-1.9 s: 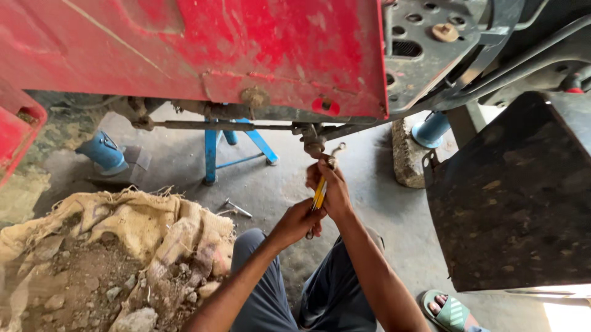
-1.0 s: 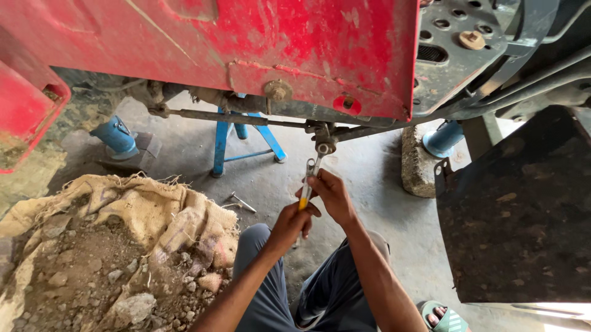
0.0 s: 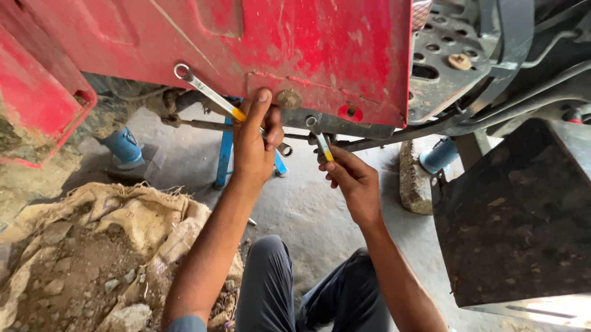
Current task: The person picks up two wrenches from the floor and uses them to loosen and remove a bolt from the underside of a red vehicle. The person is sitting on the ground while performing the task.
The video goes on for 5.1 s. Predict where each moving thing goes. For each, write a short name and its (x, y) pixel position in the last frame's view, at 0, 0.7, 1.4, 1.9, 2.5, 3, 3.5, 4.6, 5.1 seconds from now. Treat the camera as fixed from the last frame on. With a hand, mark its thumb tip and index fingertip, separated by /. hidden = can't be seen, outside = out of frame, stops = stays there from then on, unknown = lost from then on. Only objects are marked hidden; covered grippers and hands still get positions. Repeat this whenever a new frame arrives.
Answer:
long silver ring wrench with yellow band: (236, 113) (242, 110) (233, 110) (232, 106) (235, 106) (234, 104) (237, 104) (275, 146) (283, 150)
short silver ring wrench with yellow band: (328, 155) (324, 134) hidden hidden hidden hidden hidden (279, 123) (279, 123)
left hand: (262, 94)/(266, 107) (268, 94)/(277, 103) (260, 96)/(260, 106) (260, 91)/(262, 98) (265, 92)/(265, 107) (264, 94)/(268, 107) (265, 91)/(266, 108) (259, 83)/(259, 74) (277, 97)/(272, 72)
right hand: (328, 164)/(327, 148) (324, 137)/(314, 141) (304, 106)/(297, 117) (300, 98)/(291, 105) (289, 105)/(279, 102) (276, 102)/(266, 104) (284, 109)/(277, 106) (282, 162)/(277, 158) (283, 162)/(278, 159)

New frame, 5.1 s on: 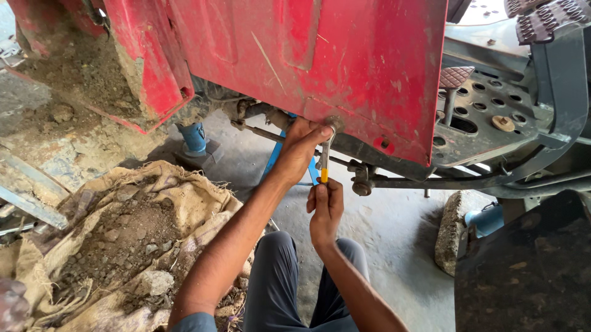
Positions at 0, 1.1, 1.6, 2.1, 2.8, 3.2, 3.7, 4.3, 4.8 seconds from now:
long silver ring wrench with yellow band: (324, 172) (316, 169) (324, 159) (320, 166) (322, 165) (323, 161) (323, 164) stops
short silver ring wrench with yellow band: (326, 150) hidden hidden hidden (311, 137) (303, 131) (305, 141) (344, 168) hidden
left hand: (330, 127)/(330, 107) (332, 132)/(324, 115) (325, 133)/(334, 157) (324, 151)/(325, 178) (326, 151)/(323, 176) (326, 147)/(330, 171) (327, 131)/(341, 158) (329, 133)/(324, 127) (332, 133)/(326, 124)
right hand: (322, 183)/(319, 179) (349, 142)/(342, 133) (334, 132)/(326, 141) (305, 145)/(300, 144) (302, 126)/(296, 130) (277, 98)/(267, 111) (313, 120)/(306, 128) (345, 142)/(340, 141) (353, 141)/(345, 143)

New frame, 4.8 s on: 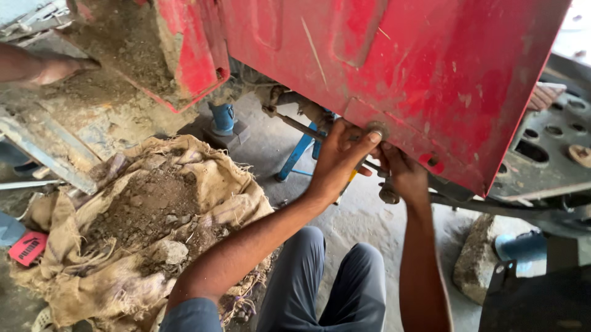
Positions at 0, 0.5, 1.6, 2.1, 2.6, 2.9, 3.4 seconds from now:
left hand: (373, 138)/(367, 126) (376, 138)/(374, 137) (373, 137)/(370, 131) (374, 138)/(369, 136) (374, 138)/(370, 133) (373, 140)/(370, 130) (373, 138)/(372, 114)
right hand: (391, 145)/(382, 146) (389, 142)/(382, 144) (372, 135)/(368, 132) (374, 138)/(369, 138) (394, 140)/(385, 142) (389, 141)/(376, 138) (366, 138)/(361, 132)

